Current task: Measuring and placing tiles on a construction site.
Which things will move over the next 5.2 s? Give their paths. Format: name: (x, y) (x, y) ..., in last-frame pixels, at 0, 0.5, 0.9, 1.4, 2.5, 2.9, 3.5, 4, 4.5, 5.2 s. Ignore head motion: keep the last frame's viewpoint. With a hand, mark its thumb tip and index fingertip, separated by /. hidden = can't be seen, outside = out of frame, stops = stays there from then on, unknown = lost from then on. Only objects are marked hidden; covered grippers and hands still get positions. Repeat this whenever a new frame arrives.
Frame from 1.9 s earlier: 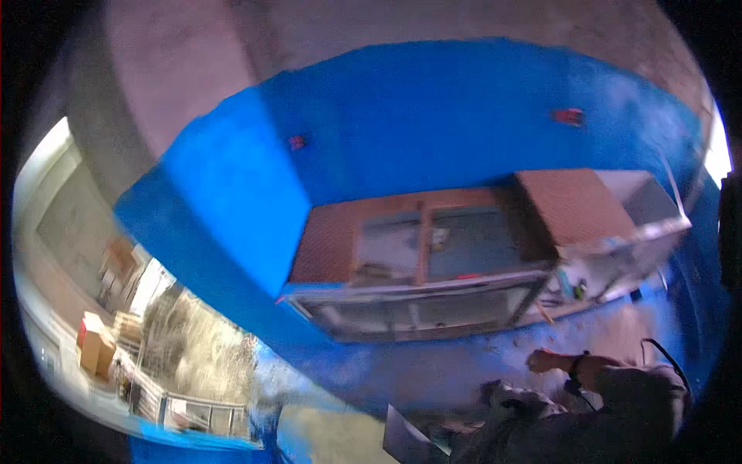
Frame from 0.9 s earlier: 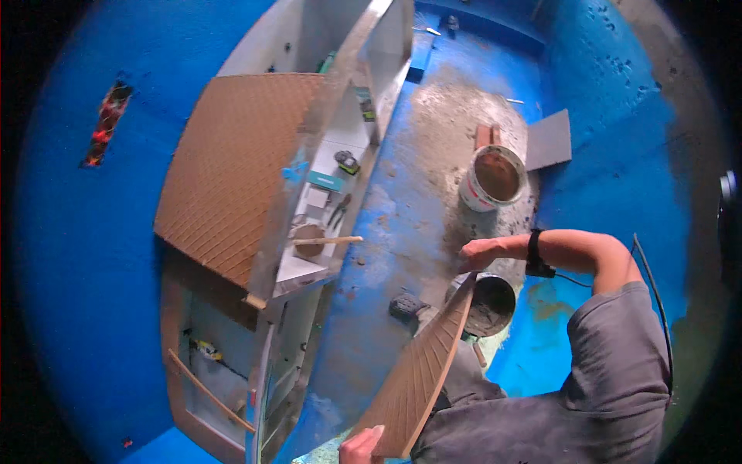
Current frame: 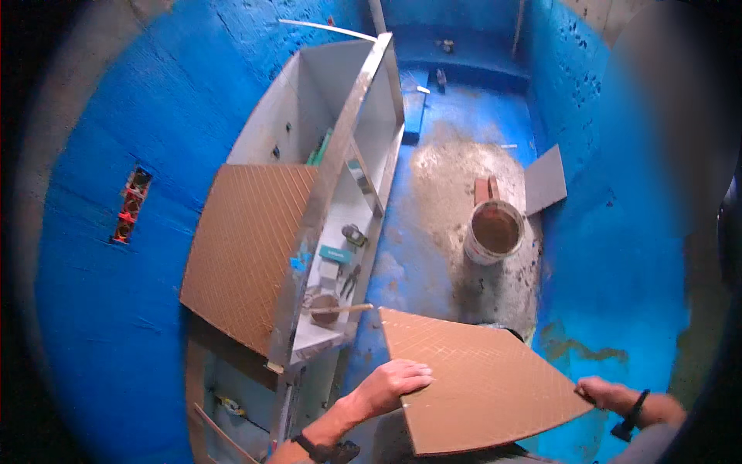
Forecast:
large tile with brown grid-patterned back: (475, 380) (469, 272) (375, 98) (333, 107) (303, 132) (304, 135) (304, 134) (303, 132) (305, 142) (301, 130)
left hand: (417, 385)/(426, 374) (436, 284)/(442, 270) (289, 169)/(263, 144) (293, 168)/(294, 170) (290, 187)/(296, 190) (290, 189)/(296, 193) (292, 180)/(300, 188) (300, 175)/(304, 181) (325, 165)/(336, 168) (349, 204)/(341, 199)
right hand: (576, 389)/(578, 393) (542, 327)/(529, 335) (517, 127)/(515, 142) (415, 66)/(424, 74) (344, 85)/(358, 85) (344, 83)/(356, 84) (348, 86)/(359, 88) (345, 84)/(353, 93) (342, 83)/(352, 92) (328, 82)/(341, 89)

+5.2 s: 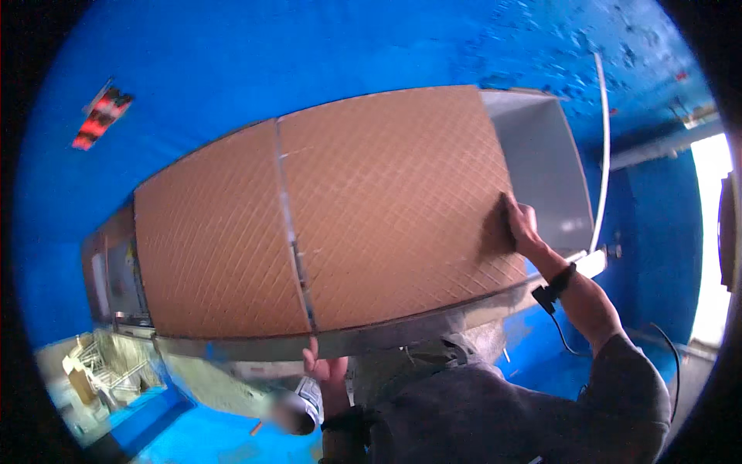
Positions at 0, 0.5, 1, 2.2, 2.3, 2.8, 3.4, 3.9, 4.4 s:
long aluminium straightedge: (388, 335) (388, 335) (388, 335) (388, 335) (388, 335) (402, 312) (393, 313) (388, 311) (386, 314)
left hand: (298, 356)/(312, 324) (312, 343)/(320, 320) (319, 340)/(325, 318) (308, 338)/(316, 326) (297, 337)/(303, 326) (224, 314)/(208, 314) (226, 307)/(214, 308) stops
right hand: (506, 193)/(500, 214) (507, 191)/(499, 212) (507, 194)/(500, 210) (490, 204)/(492, 215) (505, 211)/(507, 218) (529, 253)/(529, 262) stops

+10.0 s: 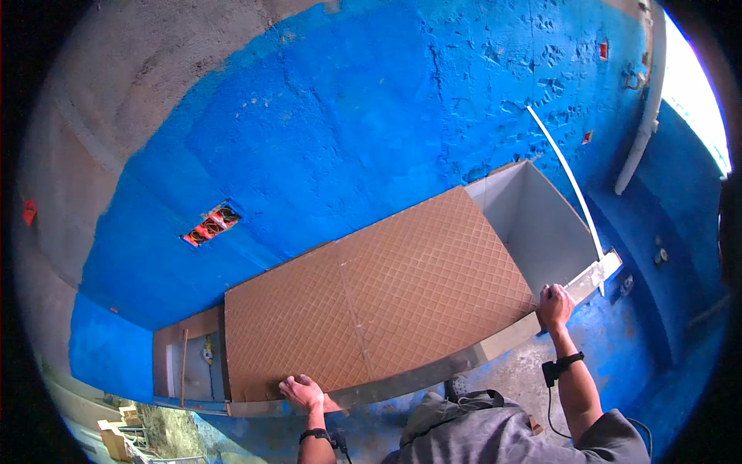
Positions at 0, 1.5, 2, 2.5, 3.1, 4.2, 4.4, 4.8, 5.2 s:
long aluminium straightedge: (436, 374) (450, 364) (423, 373) stops
left hand: (301, 376)/(295, 380) (295, 377)/(287, 379) (295, 375)/(289, 379) (293, 383)/(290, 383) (320, 414)/(311, 402) stops
right hand: (547, 287)/(551, 296) (543, 287)/(547, 295) (581, 286)/(571, 292) (544, 327)/(539, 313) (558, 310)/(553, 302) (550, 316)/(545, 316) (550, 316)/(546, 318) (549, 319)/(543, 323) (546, 317)/(540, 322)

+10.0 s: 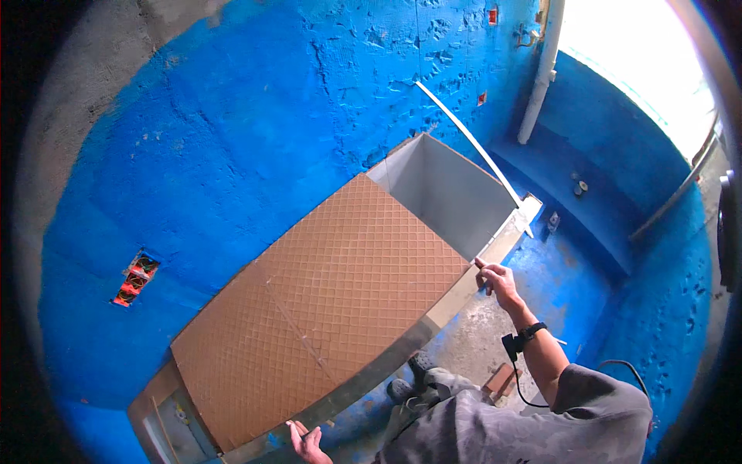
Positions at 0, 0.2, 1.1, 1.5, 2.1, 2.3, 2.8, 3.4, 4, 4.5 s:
left hand: (312, 432)/(292, 422) (313, 431)/(293, 421) (312, 431)/(292, 422) (314, 433)/(291, 421) (315, 434)/(290, 423) (313, 431)/(292, 420) (320, 422)/(302, 414) (318, 419)/(302, 417) (315, 425)/(298, 418) (300, 422)/(285, 418)
right hand: (484, 271)/(480, 277) (485, 271)/(481, 276) (485, 270)/(481, 277) (486, 271)/(481, 277) (484, 270)/(480, 275) (487, 271)/(482, 277) (492, 260)/(489, 261) (486, 257)/(484, 247) (489, 278)/(483, 277) (482, 288)/(476, 290)

